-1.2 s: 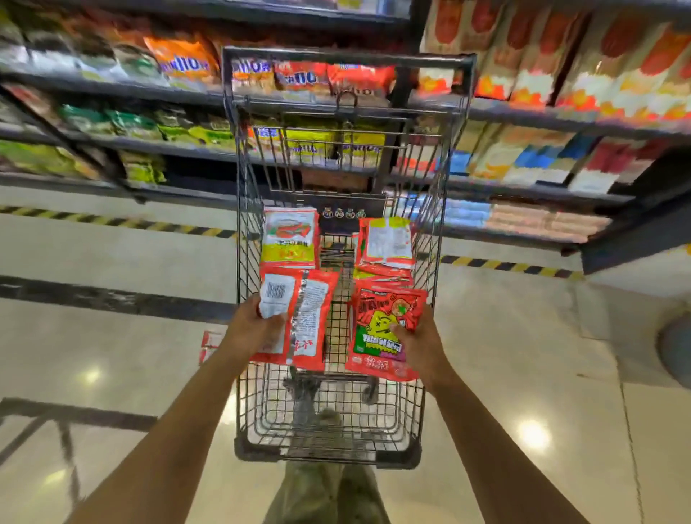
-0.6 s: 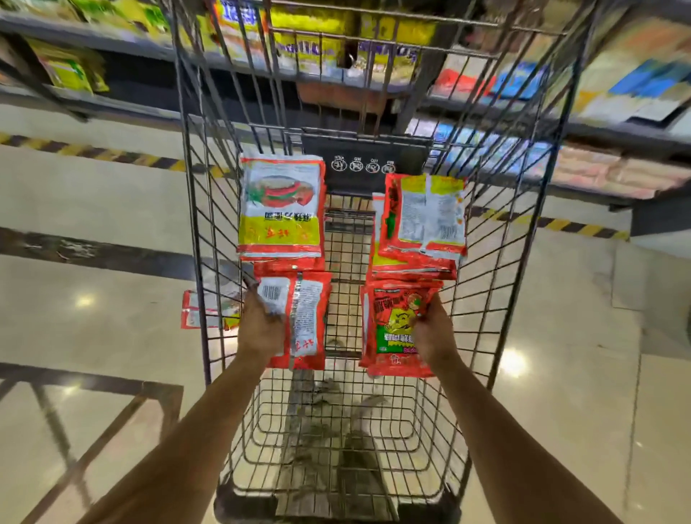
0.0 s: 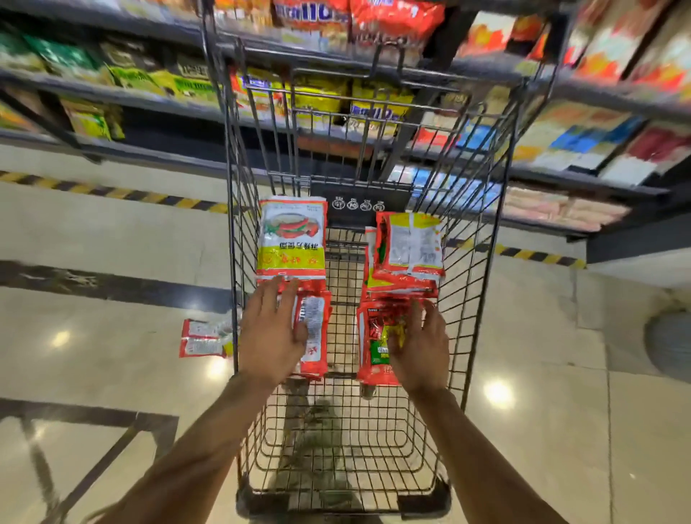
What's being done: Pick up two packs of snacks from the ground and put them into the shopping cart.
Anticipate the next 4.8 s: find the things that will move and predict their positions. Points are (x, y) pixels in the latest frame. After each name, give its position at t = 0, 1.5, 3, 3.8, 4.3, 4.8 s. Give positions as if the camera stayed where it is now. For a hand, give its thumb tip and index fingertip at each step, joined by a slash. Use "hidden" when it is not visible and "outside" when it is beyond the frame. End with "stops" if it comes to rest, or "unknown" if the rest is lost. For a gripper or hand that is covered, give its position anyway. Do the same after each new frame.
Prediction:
red and white snack pack: (202, 338) (202, 338) (196, 348) outside hidden hidden
white and yellow noodle pack: (227, 336) (227, 336) (236, 335) (82, 325) outside hidden
left hand: (302, 323)/(290, 283) outside (205, 344)/(209, 326) outside unknown
right hand: (391, 334)/(413, 299) outside (229, 334)/(240, 327) (55, 331)/(78, 304) unknown

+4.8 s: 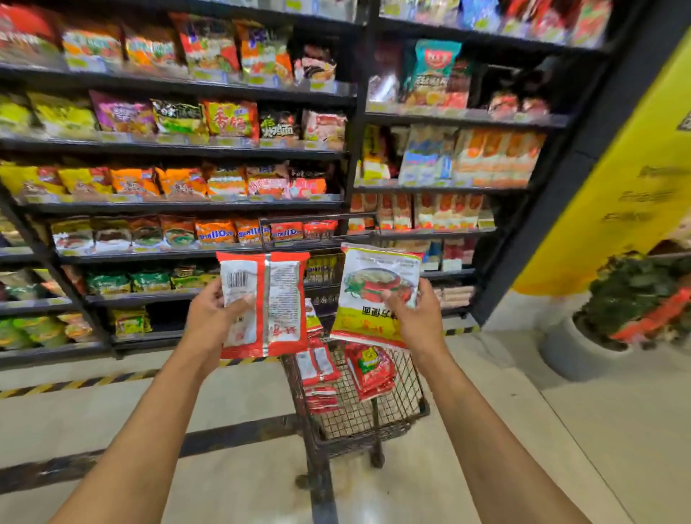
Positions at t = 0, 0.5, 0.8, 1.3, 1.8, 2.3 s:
red and white snack pack: (263, 304) (345, 314) (346, 309) (332, 325) (319, 365) (316, 366)
white and yellow noodle pack: (377, 295) (427, 313) (412, 307) (381, 316) (370, 351) (368, 349)
left hand: (254, 295)/(247, 280) (331, 303)/(321, 290) (337, 300)/(330, 292) (328, 316)/(324, 312) (316, 354)/(311, 353) (316, 358)/(298, 346)
right hand: (384, 291)/(396, 275) (431, 310)/(438, 298) (418, 305)/(423, 296) (384, 307)/(388, 306) (373, 342)/(376, 338) (373, 339)/(376, 328)

